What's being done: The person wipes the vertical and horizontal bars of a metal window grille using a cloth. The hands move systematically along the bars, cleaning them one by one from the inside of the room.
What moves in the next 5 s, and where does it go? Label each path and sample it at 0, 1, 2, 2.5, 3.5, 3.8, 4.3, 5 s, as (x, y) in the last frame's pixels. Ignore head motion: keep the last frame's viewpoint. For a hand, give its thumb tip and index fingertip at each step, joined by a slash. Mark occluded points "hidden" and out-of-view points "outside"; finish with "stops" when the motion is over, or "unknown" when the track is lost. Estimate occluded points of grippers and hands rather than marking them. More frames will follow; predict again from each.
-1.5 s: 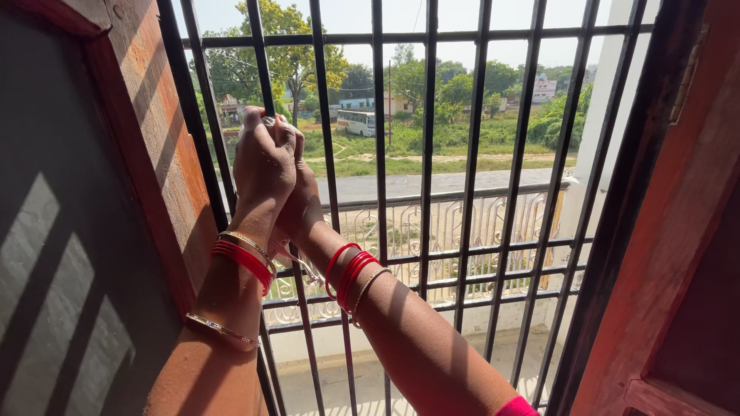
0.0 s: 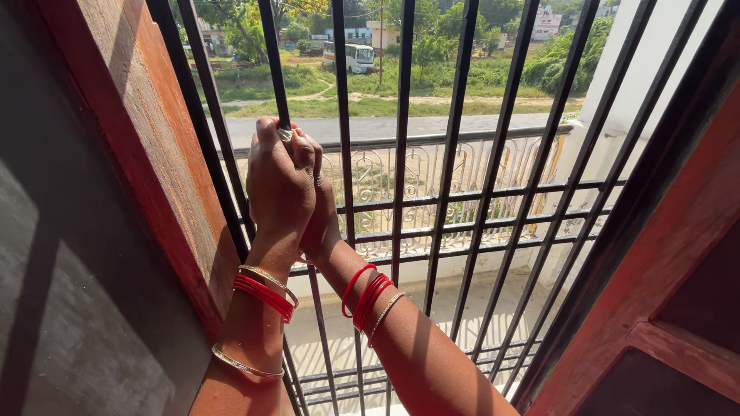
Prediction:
light beige cleaning cloth: (286, 141) (265, 169) (289, 116) (292, 72) (324, 74) (321, 68) (320, 83) (330, 124)
left hand: (298, 130)/(284, 128) (300, 189)/(263, 137) (330, 106)/(278, 66) (357, 17)/outside outside outside outside (338, 62)/(332, 36)
right hand: (279, 184)/(281, 154) (304, 197)/(308, 164) (328, 146)/(345, 76) (349, 36)/(343, 4) outside outside outside (312, 48)/(313, 21)

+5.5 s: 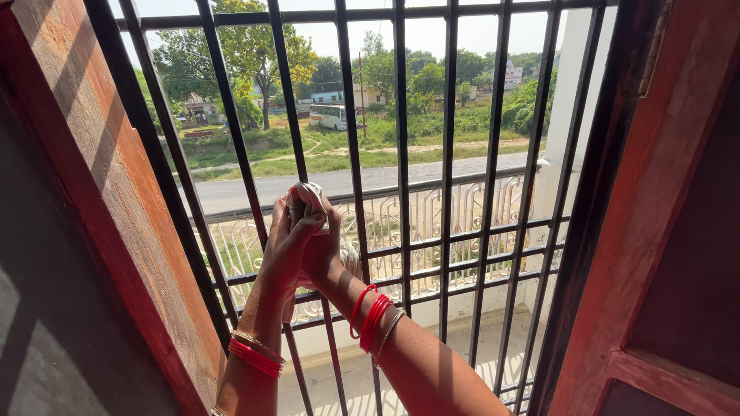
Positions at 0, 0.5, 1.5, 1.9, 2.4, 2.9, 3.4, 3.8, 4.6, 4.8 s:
light beige cleaning cloth: (312, 220) (301, 204) (292, 181) (302, 215) (305, 236) (314, 246) (318, 254) (312, 249) (353, 235) (339, 243)
left hand: (314, 217)/(306, 193) (303, 152)/(296, 139) (287, 114)/(289, 97) (298, 185)/(298, 168) (301, 239)/(283, 206) (314, 264)/(296, 220) (318, 265)/(304, 229) (311, 260)/(306, 249) (345, 266)/(310, 235) (348, 272)/(325, 241)
right hand: (302, 204)/(294, 192) (296, 146)/(287, 130) (278, 105)/(269, 94) (292, 180)/(283, 170) (298, 229)/(296, 225) (311, 261)/(301, 233) (315, 260)/(306, 241) (308, 260)/(315, 244) (372, 219)/(380, 201) (331, 252)/(342, 221)

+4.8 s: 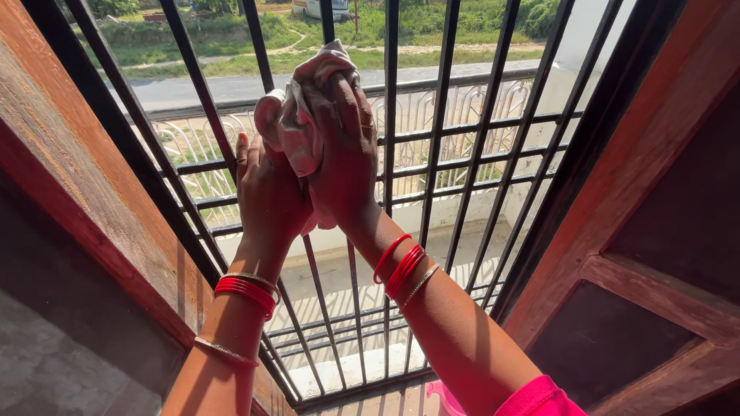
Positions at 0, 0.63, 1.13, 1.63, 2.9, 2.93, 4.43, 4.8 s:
light beige cleaning cloth: (306, 121) (330, 148) (317, 150) (287, 76) hidden hidden (303, 109) outside
left hand: (322, 161)/(293, 122) (335, 169)/(257, 113) (326, 174)/(248, 114) (329, 180)/(254, 113) (319, 181)/(259, 120) (318, 181)/(259, 119) (318, 176)/(254, 113) (304, 177)/(252, 116)
right hand: (298, 133)/(309, 90) (337, 144)/(358, 135) (318, 170)/(334, 141) (289, 66)/(337, 6) unknown

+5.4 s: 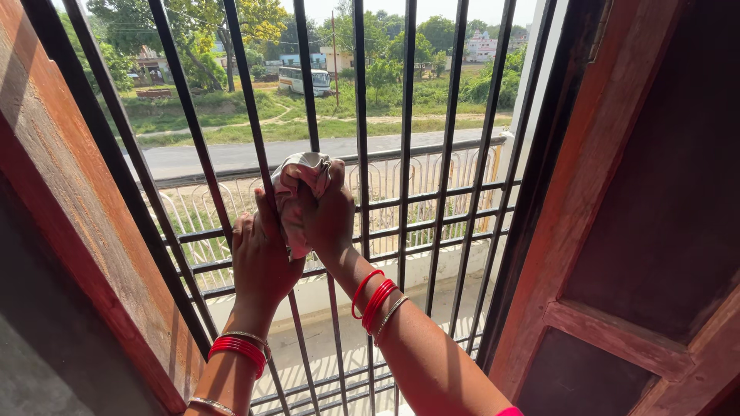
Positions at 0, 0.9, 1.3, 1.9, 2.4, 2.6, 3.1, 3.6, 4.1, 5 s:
light beige cleaning cloth: (298, 194) (277, 108) (300, 187) (318, 206) (331, 158) (337, 119) (331, 47) (330, 72) (338, 142) (341, 165)
left hand: (308, 238)/(258, 193) (294, 238)/(255, 193) (297, 233)/(257, 192) (300, 227)/(257, 191) (314, 196)/(285, 148) (334, 185)/(308, 130) (331, 151)/(312, 93) (323, 159)/(313, 110) (327, 202)/(315, 170) (337, 177)/(325, 148)
right hand: (299, 176)/(320, 167) (284, 73)/(313, 60) (300, 178)/(321, 170) (312, 207)/(342, 178) (348, 133)/(382, 103) (344, 93)/(374, 61) (338, 5)/outside (344, 41)/(365, 38) (343, 121)/(365, 114) (342, 145)/(368, 138)

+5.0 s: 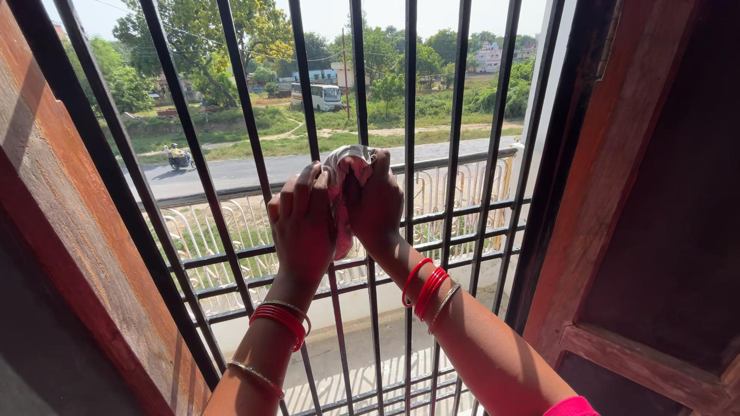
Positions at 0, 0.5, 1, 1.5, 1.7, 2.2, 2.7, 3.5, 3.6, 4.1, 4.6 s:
light beige cleaning cloth: (345, 185) (328, 39) (333, 82) (345, 166) (347, 186) (352, 183) (360, 122) (344, 41) (342, 35) (334, 10) (330, 24)
left hand: (340, 198)/(327, 169) (332, 118)/(314, 64) (344, 171)/(333, 125) (351, 238)/(354, 203) (350, 250)/(354, 217) (353, 217)/(342, 190) (355, 158)/(345, 144) (382, 123)/(358, 72) (389, 108)/(363, 66) (368, 77)/(354, 25) (380, 81)/(369, 72)
right hand: (345, 165)/(371, 157) (340, 12)/(360, 5) (341, 64)/(361, 58) (348, 155)/(366, 144) (350, 178)/(369, 163) (358, 184)/(377, 159) (362, 88)/(390, 81) outside outside outside outside

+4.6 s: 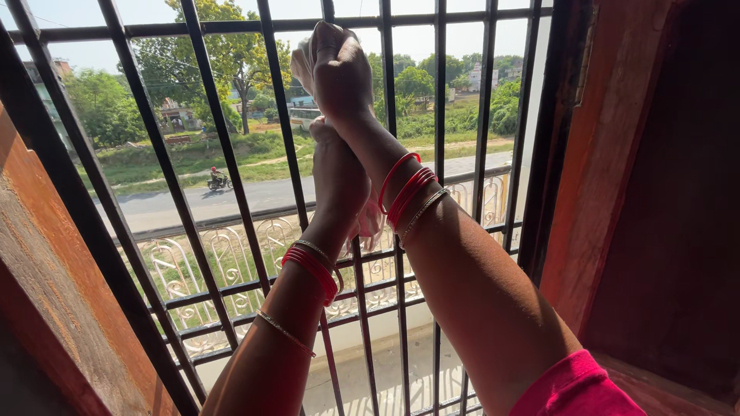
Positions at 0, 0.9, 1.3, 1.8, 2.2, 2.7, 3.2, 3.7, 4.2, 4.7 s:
light beige cleaning cloth: (310, 79) (304, 116) (304, 117) (305, 127) (307, 139) (315, 168) (313, 176) (296, 113) (292, 69) (297, 129)
left hand: (358, 129)/(348, 121) (347, 166)/(337, 160) (343, 165)/(339, 165) (363, 183)/(336, 174) (360, 193)/(335, 186) (371, 221)/(342, 209) (374, 228)/(349, 211) (360, 173)/(335, 159) (354, 133)/(331, 120) (359, 184)/(323, 174)
right hand: (325, 28)/(322, 39) (318, 74)/(315, 78) (323, 77)/(318, 82) (328, 87)/(322, 88) (330, 103)/(322, 108) (335, 137)/(328, 146) (333, 151)/(328, 159) (317, 74)/(312, 80) (316, 25)/(311, 29) (317, 94)/(312, 98)

